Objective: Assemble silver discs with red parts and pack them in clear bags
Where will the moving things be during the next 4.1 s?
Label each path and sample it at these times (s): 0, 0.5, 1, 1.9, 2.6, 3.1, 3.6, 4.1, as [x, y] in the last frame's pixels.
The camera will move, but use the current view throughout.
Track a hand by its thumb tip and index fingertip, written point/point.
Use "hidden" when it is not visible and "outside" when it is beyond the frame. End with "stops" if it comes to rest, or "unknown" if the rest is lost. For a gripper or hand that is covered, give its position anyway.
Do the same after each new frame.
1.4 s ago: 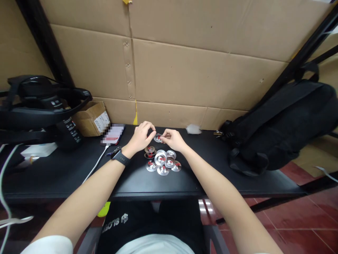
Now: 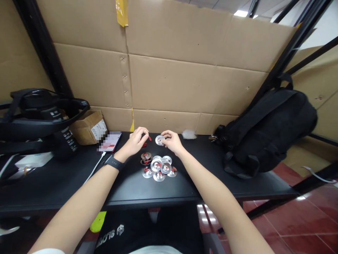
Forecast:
silver disc: [160, 140] [171, 147] [170, 146] [170, 147] [170, 146] hidden hidden hidden
silver disc: [146, 156] [146, 156] [146, 156] [146, 156] [147, 157] [152, 145] [154, 139] [152, 143]
small red part: [149, 138] [142, 143] [142, 144] hidden hidden hidden hidden hidden
small red part: hidden hidden hidden hidden [148, 156] [152, 145] stops
left hand: [148, 135]/[147, 137] [141, 143]/[141, 143] [140, 147]/[146, 145] [142, 139]/[144, 141] [144, 155]/[149, 155] [152, 145]/[153, 141] [149, 139]/[150, 139] [151, 144]/[150, 139]
right hand: [161, 141]/[161, 136] [176, 141]/[175, 141] [173, 150]/[172, 148] [173, 152]/[171, 148] [170, 150]/[168, 142] [151, 153]/[155, 149] [153, 145]/[158, 138] [152, 149]/[156, 135]

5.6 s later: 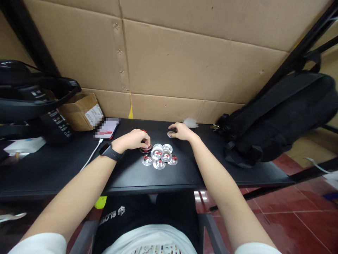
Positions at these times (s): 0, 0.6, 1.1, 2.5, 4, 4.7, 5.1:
silver disc: [145, 146] [153, 131] [166, 126] [171, 134] hidden hidden hidden
silver disc: hidden [145, 150] [145, 150] [148, 148] [164, 134] [162, 138] [168, 131]
small red part: hidden [151, 129] [141, 126] hidden hidden hidden hidden
small red part: hidden [145, 150] [145, 150] [150, 148] [141, 131] hidden hidden
left hand: [146, 146]/[147, 149] [152, 131]/[150, 129] [139, 125]/[138, 123] [148, 147]/[147, 149] [140, 133]/[141, 131] [138, 128]/[141, 127] [147, 133]/[149, 133]
right hand: [170, 136]/[168, 130] [150, 139]/[151, 129] [162, 132]/[163, 124] [168, 135]/[167, 131] [173, 135]/[172, 135] [161, 142]/[159, 135] [166, 136]/[163, 131]

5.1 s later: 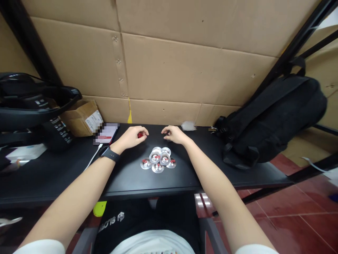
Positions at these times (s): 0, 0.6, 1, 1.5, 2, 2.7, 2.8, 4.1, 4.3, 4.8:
silver disc: [155, 157] [155, 153] [152, 136] [152, 135] [151, 135] [170, 134] [171, 135] hidden hidden hidden
silver disc: hidden hidden [156, 155] [156, 155] [156, 155] [156, 155] [156, 155] [156, 152] [156, 138] [165, 130]
small red part: hidden [157, 151] [151, 134] [154, 132] [156, 135] [140, 134] [140, 134] hidden hidden hidden
small red part: hidden hidden hidden hidden hidden [157, 155] [157, 155] [156, 151] [154, 146] [148, 132]
left hand: [146, 137]/[148, 137] [157, 151]/[156, 151] [154, 138]/[150, 134] [154, 137]/[151, 129] [153, 137]/[150, 129] [138, 135]/[140, 130] [139, 136]/[141, 131] [155, 151]/[157, 151] [155, 140]/[154, 138] [146, 134]/[145, 132]
right hand: [165, 139]/[162, 135] [171, 135]/[170, 135] [153, 147]/[153, 138] [154, 136]/[154, 131] [151, 144]/[150, 133] [169, 138]/[170, 133] [170, 139]/[170, 134] [165, 141]/[162, 135] [158, 150]/[152, 134] [161, 138]/[162, 130]

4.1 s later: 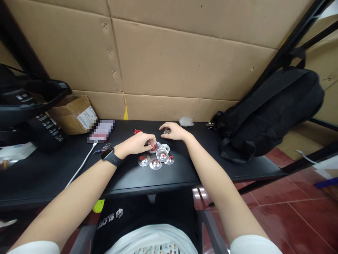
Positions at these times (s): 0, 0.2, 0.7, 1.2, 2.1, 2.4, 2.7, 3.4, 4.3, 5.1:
silver disc: [153, 148] [153, 134] [162, 126] [168, 132] hidden hidden hidden hidden hidden hidden
silver disc: [157, 145] [157, 145] [157, 145] [157, 145] [153, 146] [150, 144] [152, 139] [155, 132] [166, 132] hidden
small red part: [154, 147] [151, 142] [144, 129] [138, 132] hidden hidden hidden hidden hidden hidden
small red part: hidden hidden [157, 148] [157, 148] [154, 144] [153, 142] [151, 141] [144, 128] [137, 131] hidden
left hand: [152, 147]/[154, 147] [151, 136]/[151, 134] [142, 131]/[141, 128] [137, 138]/[137, 135] [154, 148]/[154, 151] [150, 143]/[149, 148] [149, 143]/[151, 142] [141, 130]/[142, 127] [134, 133]/[138, 132] [145, 134]/[147, 134]
right hand: [162, 137]/[159, 131] [155, 146]/[149, 130] [158, 134]/[159, 126] [166, 135]/[167, 130] [165, 135]/[163, 130] [160, 139]/[155, 135] [155, 148]/[152, 140] [154, 139]/[152, 131] [166, 137]/[167, 133] [162, 142]/[164, 142]

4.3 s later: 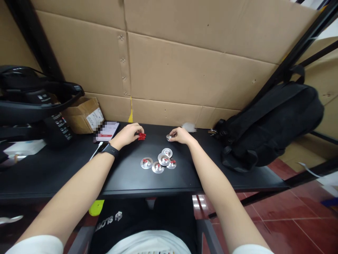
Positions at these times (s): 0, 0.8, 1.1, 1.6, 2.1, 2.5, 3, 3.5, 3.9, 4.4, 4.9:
silver disc: [167, 152] [164, 147] [160, 139] [156, 136] [170, 129] [171, 137] [170, 139] [170, 136] hidden hidden hidden
silver disc: [164, 159] [164, 159] [164, 159] [164, 159] [164, 159] [164, 159] [164, 159] [164, 158] [158, 136] [155, 135] [155, 135]
small red part: hidden [165, 147] [159, 137] [155, 135] [144, 134] [142, 135] hidden hidden hidden hidden hidden
left hand: [138, 136]/[142, 135] [149, 138]/[151, 137] [157, 141]/[158, 140] [153, 138]/[151, 140] [142, 136]/[140, 137] [139, 136]/[137, 138] [142, 137]/[141, 138] [167, 162]/[168, 164] [157, 136]/[157, 137] [156, 133]/[155, 133] [158, 138]/[155, 135]
right hand: [169, 142]/[170, 137] [165, 146]/[167, 146] [156, 137]/[161, 139] [155, 137]/[160, 137] [164, 133]/[169, 130] [168, 139]/[171, 136] [169, 144]/[167, 138] [170, 141]/[167, 136] [163, 145]/[162, 137] [157, 139]/[158, 131] [159, 138]/[157, 129]

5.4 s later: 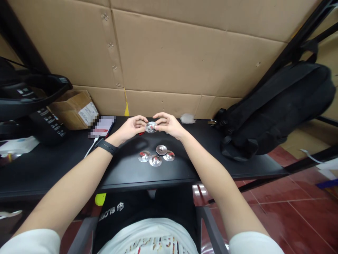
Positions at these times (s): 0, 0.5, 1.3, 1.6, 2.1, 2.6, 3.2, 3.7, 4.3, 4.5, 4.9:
silver disc: [151, 127] [150, 128] [169, 129] [168, 129] hidden hidden hidden hidden hidden hidden hidden
silver disc: [162, 150] [162, 150] [162, 150] [162, 150] [160, 148] [168, 129] hidden hidden hidden hidden hidden
silver disc: [144, 156] [144, 156] [144, 156] [144, 156] [144, 156] [145, 153] [149, 131] [152, 129] [150, 130] [159, 125] [169, 126]
small red part: [153, 128] [152, 128] [139, 128] [140, 129] hidden hidden hidden hidden hidden hidden hidden
small red part: hidden hidden [143, 154] [143, 154] [143, 154] [145, 150] [149, 129] [155, 129] [152, 130] [138, 123] [140, 128]
left hand: [150, 130]/[148, 124] [153, 132]/[152, 126] [137, 129]/[138, 129] [137, 130]/[139, 129] [145, 132]/[146, 133] [143, 151]/[143, 152] [152, 132]/[149, 130] [153, 132]/[151, 123] [152, 132]/[150, 122] [140, 126]/[140, 121] [141, 129]/[138, 128]
right hand: [154, 129]/[154, 119] [154, 130]/[153, 120] [171, 125]/[169, 125] [172, 128]/[169, 128] [160, 153]/[155, 146] [171, 127]/[170, 127] [162, 131]/[161, 127] [152, 134]/[155, 127] [149, 137]/[147, 128] [155, 131]/[156, 124] [167, 131]/[167, 124]

